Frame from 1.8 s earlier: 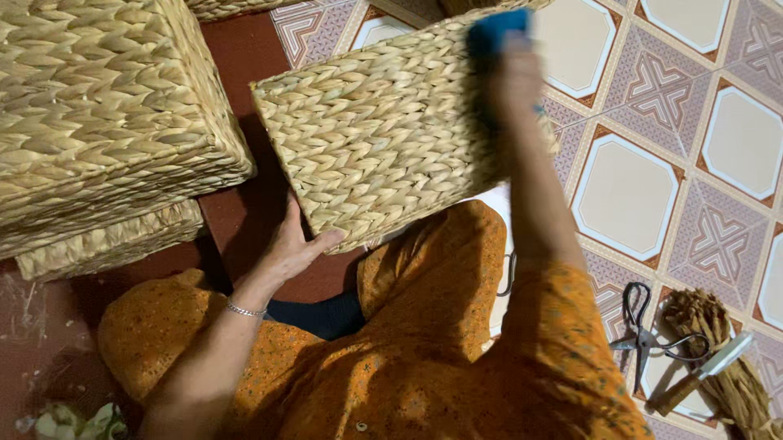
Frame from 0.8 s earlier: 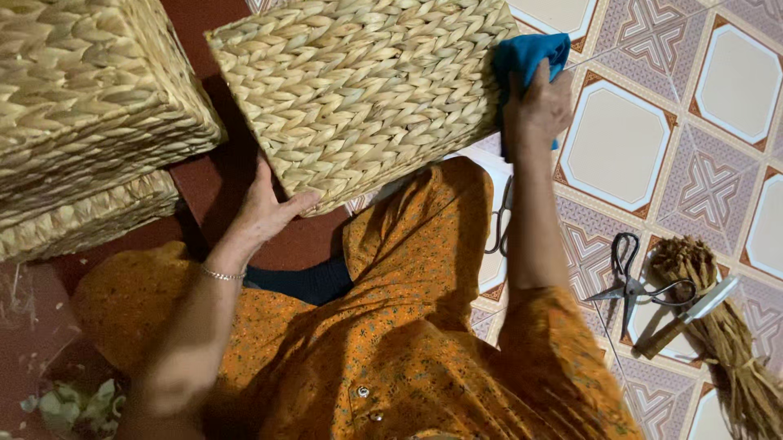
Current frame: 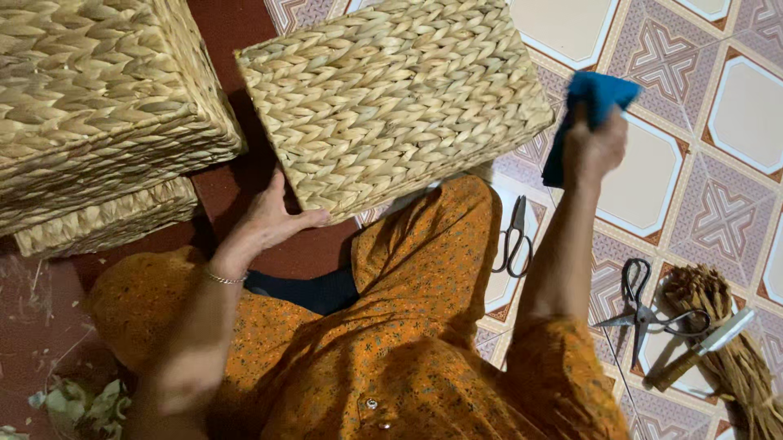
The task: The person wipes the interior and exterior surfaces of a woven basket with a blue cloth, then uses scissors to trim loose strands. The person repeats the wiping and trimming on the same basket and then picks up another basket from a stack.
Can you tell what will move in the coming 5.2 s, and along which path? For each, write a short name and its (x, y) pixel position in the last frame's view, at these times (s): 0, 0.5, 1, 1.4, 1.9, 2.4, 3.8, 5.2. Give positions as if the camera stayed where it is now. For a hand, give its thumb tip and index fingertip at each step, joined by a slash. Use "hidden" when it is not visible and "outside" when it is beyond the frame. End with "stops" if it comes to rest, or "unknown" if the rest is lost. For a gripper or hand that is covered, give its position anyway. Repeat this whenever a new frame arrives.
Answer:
rectangular woven basket with handle slots: (391, 104) (382, 109) (385, 97) (393, 99) (404, 93) (415, 100) (391, 52) (397, 56)
blue cloth: (592, 108) (509, 120) (508, 109) (534, 64) (297, 112) outside (592, 34) outside
left hand: (328, 217)/(287, 157) (396, 115)/(399, 110) (400, 100)/(401, 104) (258, 190)/(244, 165) (320, 200)/(283, 163) (323, 198)/(293, 171) (318, 175)/(256, 131) (339, 185)/(289, 142)
right hand: (579, 99)/(598, 97) (515, 110)/(535, 111) (472, 135)/(529, 104) (520, 88)/(552, 66) (340, 122)/(313, 87) (442, 11)/(449, 7) (592, 27)/(589, 18) outside

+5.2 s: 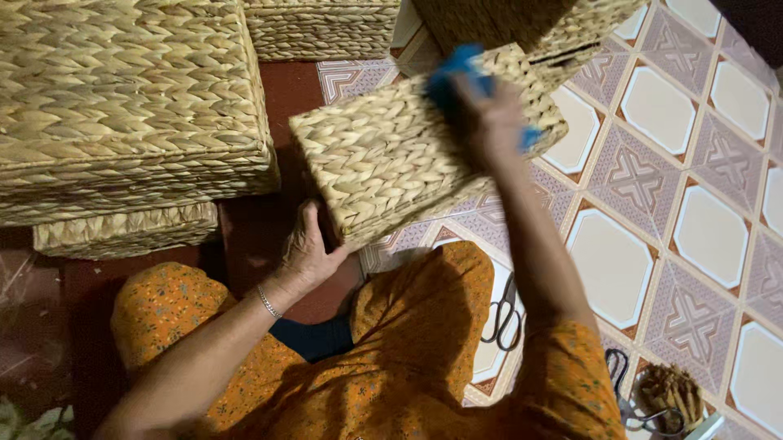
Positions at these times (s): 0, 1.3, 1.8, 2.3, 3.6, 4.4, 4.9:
rectangular woven basket with handle slots: (426, 147) (403, 126) (376, 122) (421, 120) (419, 162) (418, 152) (417, 147)
blue cloth: (460, 81) hidden (338, 116) (472, 60) (435, 124) (357, 184) (529, 131)
left hand: (354, 242)/(320, 197) (363, 186)/(316, 136) (349, 180)/(316, 125) (363, 193)/(321, 147) (334, 230)/(296, 173) (324, 226)/(301, 175) (336, 219)/(304, 160)

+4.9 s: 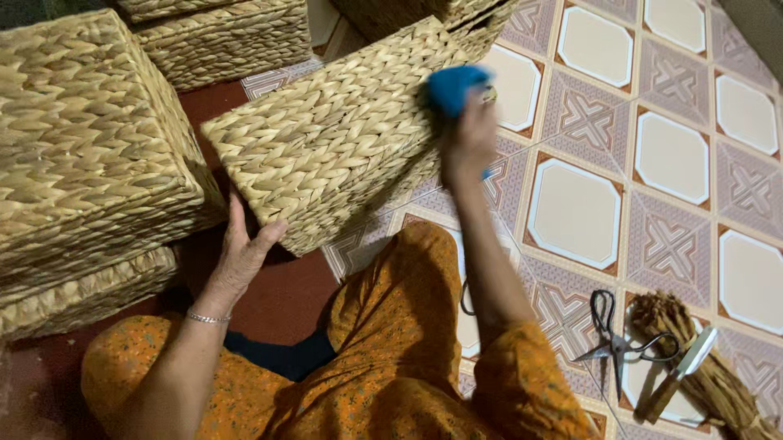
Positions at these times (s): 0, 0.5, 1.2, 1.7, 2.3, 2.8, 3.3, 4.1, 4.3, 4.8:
rectangular woven basket with handle slots: (349, 134) (352, 134) (361, 135) (364, 163) (364, 171) (362, 176) (364, 180) (367, 149) (368, 144) (372, 150)
blue cloth: (456, 92) (419, 110) (509, 133) (514, 159) (302, 256) (494, 160) (349, 231) (286, 240) (255, 184) (313, 74)
left hand: (283, 225)/(240, 175) (283, 223)/(238, 182) (280, 220)/(244, 175) (314, 263)/(258, 220) (322, 274)/(265, 223) (334, 273)/(273, 216) (322, 279)/(260, 223) (341, 265)/(323, 240) (342, 266)/(309, 233) (336, 256)/(274, 216)
right hand: (449, 119)/(471, 88) (436, 127)/(430, 102) (520, 118)/(509, 116) (518, 152)/(516, 148) (329, 279)/(314, 251) (485, 180)/(501, 156) (383, 252)/(362, 224) (311, 256)/(288, 226) (282, 197)/(258, 166) (336, 85)/(323, 59)

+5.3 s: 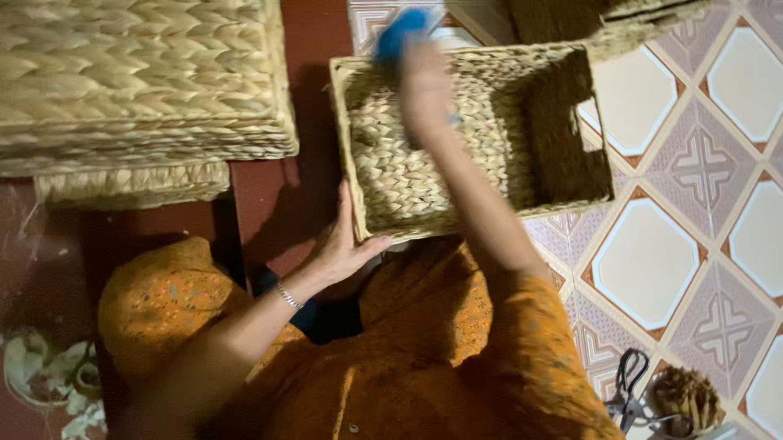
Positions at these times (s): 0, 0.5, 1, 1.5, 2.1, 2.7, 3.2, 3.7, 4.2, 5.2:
rectangular woven basket with handle slots: (472, 142) (459, 150) (453, 143) (456, 146) (460, 146) (462, 153) (459, 151) (477, 136) (480, 128) (481, 135)
blue cloth: (401, 39) (552, 46) (610, 160) (597, 128) (600, 158) (429, 225) (601, 209) (372, 218) (345, 43) (348, 71)
left hand: (387, 241)/(342, 177) (377, 251)/(337, 185) (381, 245)/(338, 180) (372, 247)/(333, 180) (377, 245)/(339, 179) (370, 248)/(336, 170) (375, 247)/(341, 165) (385, 212)/(367, 172) (391, 238)/(362, 179) (374, 243)/(357, 187)
right hand: (427, 63)/(421, 33) (560, 54)/(572, 25) (604, 155)/(625, 155) (580, 145)/(611, 127) (589, 174)/(611, 157) (426, 259)/(440, 233) (579, 225)/(607, 206) (376, 250)/(386, 213) (343, 68)/(360, 26) (348, 99)/(368, 76)

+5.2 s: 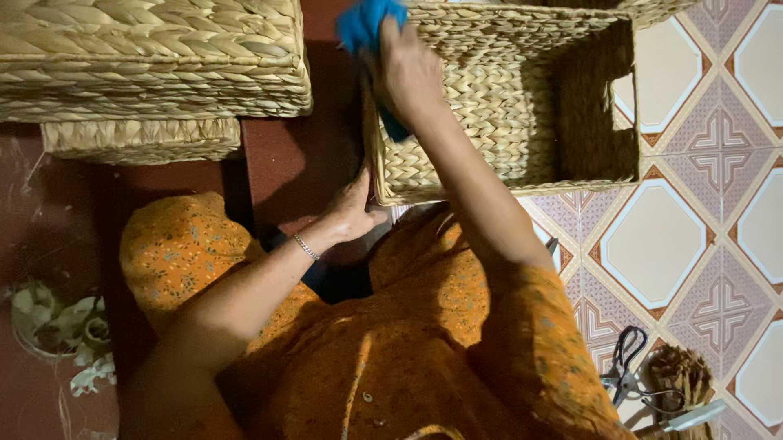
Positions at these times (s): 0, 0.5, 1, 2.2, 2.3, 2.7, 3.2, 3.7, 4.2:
rectangular woven basket with handle slots: (502, 104) (497, 116) (495, 141) (494, 155) (488, 153) (476, 156) (469, 146) (444, 128) (435, 131)
blue cloth: (368, 27) (446, 197) (549, 187) (470, 214) (428, 222) (604, 211) (646, 233) (587, 195) (569, 163)
left hand: (383, 213)/(369, 154) (357, 197)/(360, 155) (369, 143)/(371, 131) (369, 238)/(373, 219) (372, 249)/(376, 222) (379, 238)/(373, 230) (364, 144)/(331, 102) (337, 173)/(325, 109) (345, 185)/(324, 134)
right hand: (366, 59)/(388, 34) (486, 224)/(471, 190) (532, 203)/(563, 190) (468, 240)/(494, 207) (441, 254)/(462, 215) (589, 221)/(617, 208) (655, 226)/(655, 223) (610, 189)/(604, 179) (561, 187)/(592, 168)

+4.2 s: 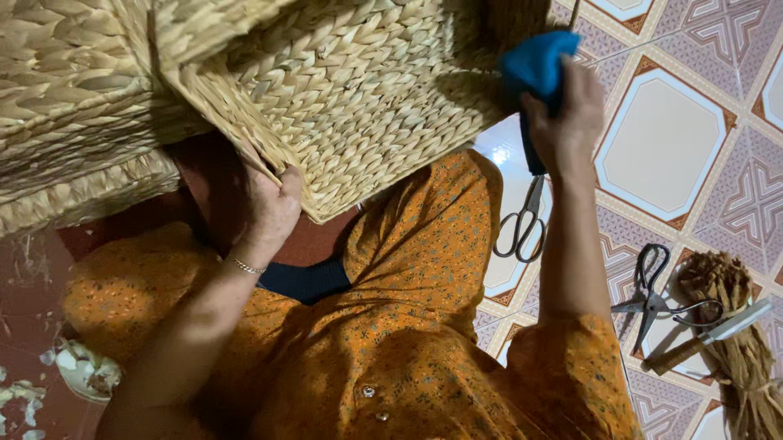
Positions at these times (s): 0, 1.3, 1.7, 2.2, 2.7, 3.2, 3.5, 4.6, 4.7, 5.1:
rectangular woven basket with handle slots: (367, 83) (386, 71) (383, 74) (371, 86) (371, 98) (365, 87) (374, 88) (364, 92) (364, 93) (364, 100)
blue cloth: (538, 71) (316, 144) (483, 68) (578, 135) (569, 133) stops
black scissors with dark blades: (527, 219) (527, 219) (527, 219) (527, 219) (521, 222) (521, 220) (525, 216) (494, 138) (493, 136) (458, 133)
left hand: (292, 171)/(248, 124) (295, 158)/(256, 112) (299, 164)/(263, 114) (291, 162)/(241, 113) (312, 185)/(266, 139) (298, 176)/(251, 124) (305, 182)/(254, 132) (401, 130)/(403, 114) (399, 129)/(400, 127) (402, 122)/(401, 124)
right hand: (531, 103)/(560, 70) (345, 169)/(334, 147) (483, 79)/(494, 70) (575, 142)/(606, 117) (521, 214)/(543, 198) (510, 238)/(537, 220) (526, 230)/(540, 218) (482, 181)/(505, 127) (480, 184)/(503, 130) (467, 179)/(468, 132)

